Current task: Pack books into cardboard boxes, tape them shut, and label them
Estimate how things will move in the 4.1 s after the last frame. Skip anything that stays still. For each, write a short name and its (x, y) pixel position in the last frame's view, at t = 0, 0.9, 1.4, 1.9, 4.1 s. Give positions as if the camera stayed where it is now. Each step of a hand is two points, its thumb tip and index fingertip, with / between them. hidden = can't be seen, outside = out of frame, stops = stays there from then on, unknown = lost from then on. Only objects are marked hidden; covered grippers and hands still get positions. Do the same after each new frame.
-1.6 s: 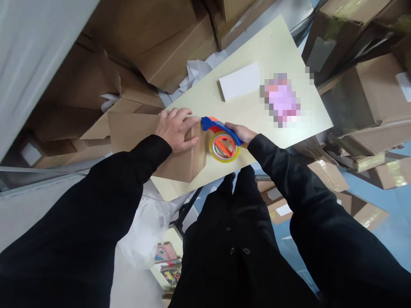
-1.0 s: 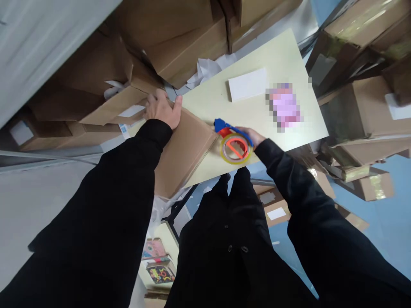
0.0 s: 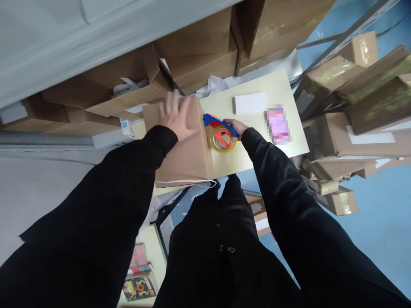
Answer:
brown cardboard box: (179, 141) (174, 152) (170, 140) (168, 139) (179, 165)
blue and orange tape dispenser: (221, 134) (224, 177) (229, 157) (228, 166) (231, 154)
left hand: (201, 134)/(190, 107) (192, 171)/(205, 127) (196, 142)/(175, 103) (203, 167)/(213, 131) (200, 141)/(191, 125)
right hand: (223, 122)/(220, 128) (228, 163)/(222, 170) (234, 147)/(227, 150) (233, 158)/(225, 163) (214, 142)/(220, 140)

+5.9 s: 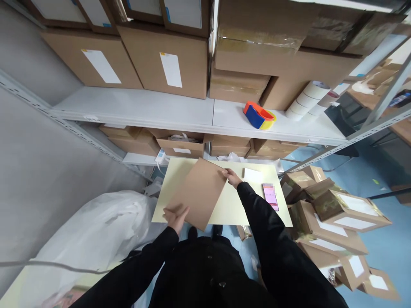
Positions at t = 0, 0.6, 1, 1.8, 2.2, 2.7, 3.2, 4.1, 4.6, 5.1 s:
brown cardboard box: (198, 193) (210, 188) (210, 188) (216, 182) stops
stack of white labels: (253, 175) (253, 175) (253, 175) (253, 175) (253, 175) (253, 175) (253, 176) (260, 169) (255, 173) (261, 169)
right hand: (221, 172)/(223, 170) (231, 214)/(237, 197) (233, 209)/(233, 197) (243, 182)/(244, 183) (247, 182)/(246, 181) (251, 179)/(249, 176) (252, 180)/(247, 178) (260, 172)/(257, 173) (263, 177)/(259, 178) (261, 171)/(262, 165)

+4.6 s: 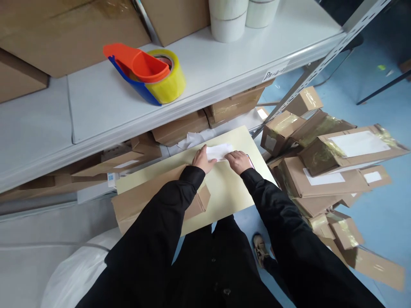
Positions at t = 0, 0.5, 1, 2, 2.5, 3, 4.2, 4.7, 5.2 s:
white adhesive label: hidden hidden hidden (190, 152) (171, 175) (93, 258) outside outside outside
left hand: (214, 160)/(207, 146) (212, 156)/(215, 153) (201, 153)/(190, 136) (187, 143)/(186, 145) (155, 177)/(165, 166) (87, 289)/(103, 267) outside outside outside
right hand: (228, 157)/(225, 158) (218, 155)/(217, 146) (216, 145)/(216, 147) (217, 143)/(217, 145) (187, 170)/(184, 154) (113, 283)/(89, 267) outside outside outside

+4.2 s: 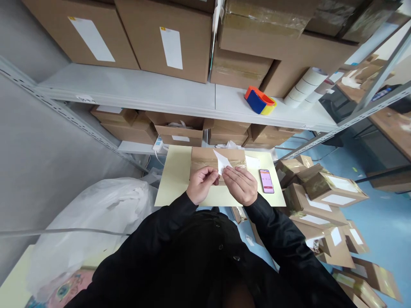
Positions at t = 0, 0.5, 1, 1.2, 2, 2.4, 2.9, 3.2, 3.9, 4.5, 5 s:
white adhesive label: (222, 163) (219, 161) (224, 158) (231, 163) (222, 167) (223, 155) (227, 165) (205, 153) (220, 174) (219, 162) (222, 161)
white label backing sheet: hidden hidden hidden (226, 167) (194, 171) (177, 148) hidden hidden hidden hidden hidden
left hand: (220, 172)/(218, 177) (225, 172)/(224, 177) (227, 173)/(227, 176) (221, 171)/(220, 174) (176, 168)/(173, 172) (160, 149)/(158, 152) (170, 129)/(165, 120) (204, 163)/(202, 157) (204, 171)/(203, 174) (207, 160)/(205, 164) (217, 166)/(218, 154)
right hand: (227, 181)/(219, 178) (224, 181)/(225, 173) (234, 173)/(233, 173) (241, 167)/(240, 169) (236, 163)/(238, 165) (239, 157)/(240, 160) (235, 164)/(236, 168) (213, 153)/(214, 157) (235, 171)/(236, 177) (229, 159)/(230, 161) (223, 161)/(227, 150)

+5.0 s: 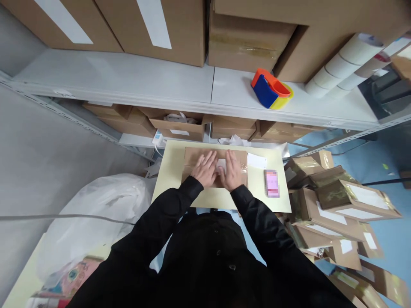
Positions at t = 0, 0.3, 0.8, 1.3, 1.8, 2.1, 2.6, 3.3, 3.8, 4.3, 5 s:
brown cardboard box: (215, 167) (215, 167) (208, 167) (214, 177) (335, 243) (396, 289) hidden hidden hidden hidden hidden
white adhesive label: (218, 165) (215, 163) (214, 163) (216, 176) (333, 241) outside hidden hidden hidden hidden hidden
left hand: (213, 171)/(215, 157) (208, 170)/(209, 156) (200, 168)/(183, 149) (189, 172)/(187, 168) (297, 217)/(288, 209) (353, 259)/(336, 223) (241, 197)/(232, 188) (229, 201)/(224, 196) (212, 204)/(206, 196) (164, 253)/(161, 241) outside
right hand: (219, 167)/(225, 152) (214, 171)/(221, 158) (225, 169)/(238, 156) (251, 181)/(249, 181) (403, 286)/(387, 277) outside (297, 214)/(300, 204) (265, 192)/(269, 186) (255, 189)/(257, 179) (210, 220)/(207, 206) (130, 257)/(125, 255)

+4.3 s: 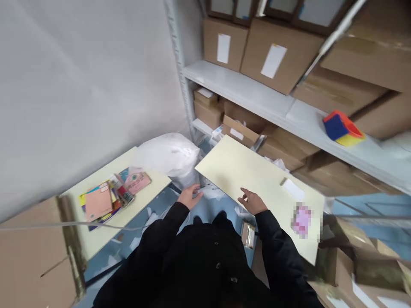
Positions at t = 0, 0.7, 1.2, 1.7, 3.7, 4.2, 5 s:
stack of colorful books with pink top cover: (101, 203) (101, 203) (101, 203) (102, 204) (130, 179) (132, 176) (128, 177)
white and red book with Chinese title: hidden (89, 190) (89, 190) (89, 190) (89, 190) (89, 190) (75, 215)
left hand: (202, 193)/(201, 187) (137, 214)/(132, 213) (99, 223)/(96, 222) (92, 217)/(88, 216) (122, 189)/(118, 187) (121, 192)/(114, 190) (78, 225)/(80, 226)
right hand: (240, 199)/(241, 190) (179, 184)/(175, 182) (130, 208)/(127, 204) (112, 209)/(115, 197) (130, 183)/(136, 175) (128, 182)/(130, 171) (101, 214)/(104, 205)

